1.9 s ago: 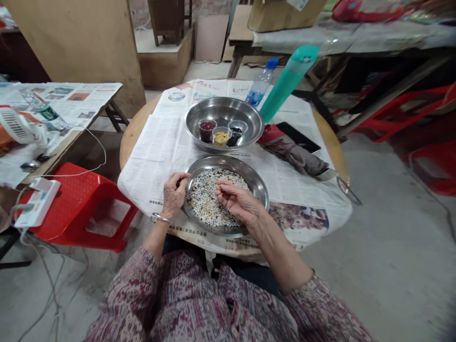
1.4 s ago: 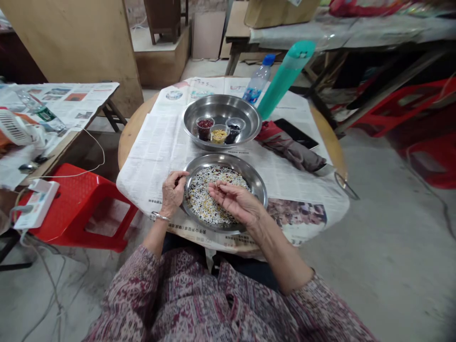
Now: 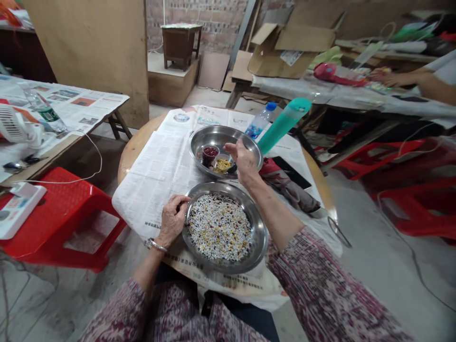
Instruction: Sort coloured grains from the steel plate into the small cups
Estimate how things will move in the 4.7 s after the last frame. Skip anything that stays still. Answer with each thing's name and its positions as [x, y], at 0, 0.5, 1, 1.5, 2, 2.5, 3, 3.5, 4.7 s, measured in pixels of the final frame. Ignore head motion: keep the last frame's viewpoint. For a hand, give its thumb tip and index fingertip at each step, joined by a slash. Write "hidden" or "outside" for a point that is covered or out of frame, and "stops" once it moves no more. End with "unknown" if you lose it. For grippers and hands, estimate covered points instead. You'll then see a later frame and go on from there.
black bean: hidden hidden hidden hidden hidden [233, 206] [234, 190] [231, 155] hidden
left hand: [185, 203]/[192, 202] [185, 203]/[191, 202] [186, 202]/[192, 202] [187, 202]/[192, 201] [186, 202]/[192, 202] [187, 202]/[192, 201] [186, 202]/[192, 202] [186, 203]/[192, 202] [203, 215]/[205, 211]
right hand: [238, 139]/[226, 146] [261, 140]/[240, 146] [241, 212]/[238, 211] [227, 211]/[219, 209] [225, 211]/[219, 213] [236, 209]/[233, 206] [235, 192]/[234, 191] [231, 160]/[226, 156] [254, 233]/[249, 222]

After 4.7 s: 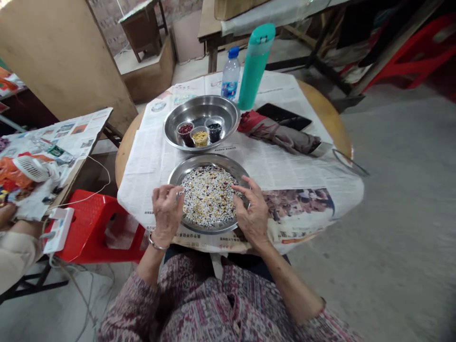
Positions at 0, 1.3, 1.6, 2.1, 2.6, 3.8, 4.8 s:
left hand: [184, 194]/[186, 190] [211, 204]/[210, 206] [191, 195]/[195, 194] [200, 209]/[200, 208] [202, 207]/[204, 210] [200, 209]/[201, 212] [194, 210]/[196, 211]

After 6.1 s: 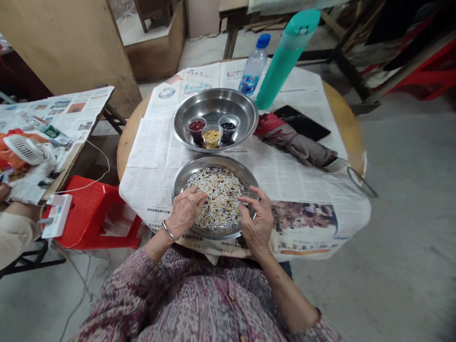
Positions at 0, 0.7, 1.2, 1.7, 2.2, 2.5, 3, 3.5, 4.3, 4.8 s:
left hand: [203, 200]/[207, 197] [199, 192]/[200, 194] [199, 198]/[202, 197] [199, 198]/[202, 198] [196, 188]/[199, 187] [198, 194]/[201, 192] [200, 194]/[201, 196] [196, 185]/[196, 186] [203, 185]/[207, 183] [206, 180]/[207, 183]

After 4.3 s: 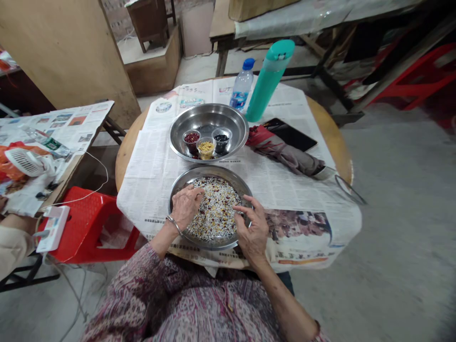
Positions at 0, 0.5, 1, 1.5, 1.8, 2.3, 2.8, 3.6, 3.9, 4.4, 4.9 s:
small bunch of red beans: hidden hidden hidden hidden [197, 192] hidden hidden [192, 177] [199, 133] hidden hidden
left hand: [200, 195]/[204, 193] [202, 190]/[204, 193] [210, 196]/[211, 194] [208, 193]/[210, 193] [200, 193]/[199, 192] [204, 200]/[210, 199] [204, 198]/[205, 199] [188, 167]/[192, 166] [187, 119]/[204, 123] [206, 109]/[221, 124] [215, 131]/[218, 136]

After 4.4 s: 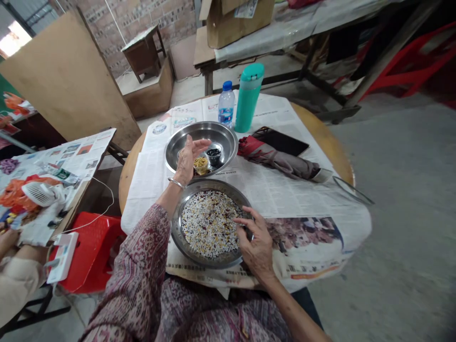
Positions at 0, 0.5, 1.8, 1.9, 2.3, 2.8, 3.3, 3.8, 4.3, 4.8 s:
red bean: hidden hidden hidden hidden hidden hidden hidden [202, 226] [193, 208] [184, 148]
left hand: [192, 133]/[208, 144] [202, 151]/[206, 155] [225, 227]/[231, 230] [221, 226]/[225, 228] [201, 229]/[206, 227] [196, 227]/[201, 223] [205, 232]/[208, 229] [202, 228]/[202, 228] [194, 209]/[194, 212] [184, 149]/[186, 150]

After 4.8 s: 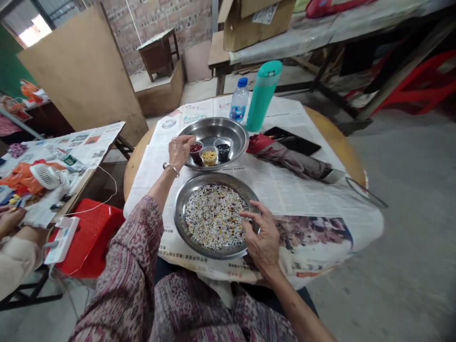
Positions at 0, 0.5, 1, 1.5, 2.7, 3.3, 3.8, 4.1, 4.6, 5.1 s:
red bean: hidden hidden hidden hidden hidden [202, 193] [192, 149] hidden hidden hidden
left hand: [194, 139]/[197, 140] [200, 214]/[204, 214] [205, 221]/[209, 221] [205, 220]/[206, 220] [219, 227]/[221, 228] [201, 193]/[201, 194] [193, 150]/[193, 150] [212, 213]/[212, 213] [220, 229]/[224, 227] [223, 226]/[224, 227]

